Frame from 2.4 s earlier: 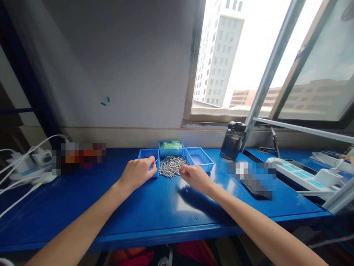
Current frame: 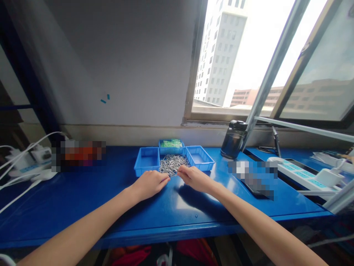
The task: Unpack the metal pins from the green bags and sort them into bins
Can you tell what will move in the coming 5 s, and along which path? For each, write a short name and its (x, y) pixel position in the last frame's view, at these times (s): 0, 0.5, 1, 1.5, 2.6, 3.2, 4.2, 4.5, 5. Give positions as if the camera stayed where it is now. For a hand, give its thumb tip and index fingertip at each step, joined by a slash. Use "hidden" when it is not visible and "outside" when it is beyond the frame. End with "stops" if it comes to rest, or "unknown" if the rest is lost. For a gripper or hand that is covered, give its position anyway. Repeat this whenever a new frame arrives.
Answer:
left hand: (169, 180)/(166, 185) (171, 179)/(173, 179) (168, 181)/(169, 181) (171, 179)/(171, 181) (171, 180)/(174, 180) (167, 183)/(167, 184) (166, 180)/(165, 184) (165, 182)/(164, 185) (168, 176)/(167, 180)
right hand: (179, 175)/(178, 176) (176, 180)/(178, 185) (175, 183)/(174, 180) (177, 182)/(175, 181) (176, 180)/(178, 185) (175, 183)/(174, 181) (180, 179)/(178, 181) (179, 182)/(178, 182) (178, 178)/(181, 183)

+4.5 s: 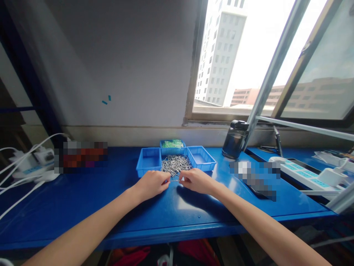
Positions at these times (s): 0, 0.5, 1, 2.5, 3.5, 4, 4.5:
left hand: (167, 182)/(166, 186) (170, 177)/(169, 181) (173, 181)/(176, 180) (169, 182)/(168, 185) (173, 180)/(173, 180) (172, 185)/(175, 184) (169, 186)/(168, 188)

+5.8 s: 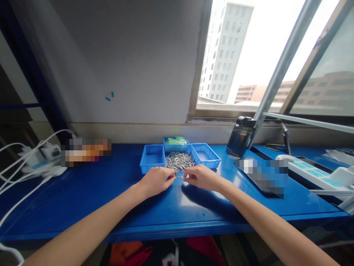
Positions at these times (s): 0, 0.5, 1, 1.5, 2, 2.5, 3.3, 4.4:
left hand: (174, 178)/(172, 182) (175, 177)/(172, 181) (174, 177)/(173, 180) (173, 180)/(171, 183) (175, 176)/(174, 179) (174, 175)/(173, 179) (174, 179)/(174, 182) (179, 183)/(184, 180)

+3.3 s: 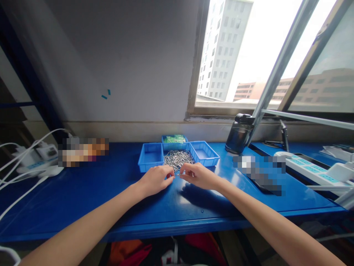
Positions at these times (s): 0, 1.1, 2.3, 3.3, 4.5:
left hand: (173, 177)/(173, 180) (178, 182)/(183, 178) (174, 178)/(173, 181) (172, 177)/(172, 177) (166, 173)/(163, 174)
right hand: (182, 177)/(181, 176) (183, 178)/(182, 179) (185, 174)/(182, 175) (196, 156)/(195, 155) (197, 158)/(194, 157)

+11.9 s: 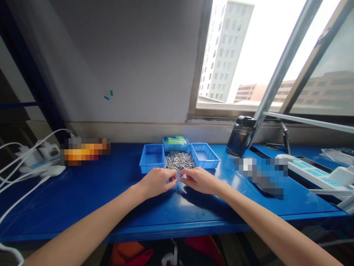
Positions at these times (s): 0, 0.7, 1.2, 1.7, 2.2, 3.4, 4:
right hand: (181, 180)/(180, 179) (187, 176)/(190, 181) (187, 178)/(188, 182) (186, 177)/(185, 180) (187, 176)/(186, 180) (184, 176)/(182, 176) (187, 178)/(185, 180)

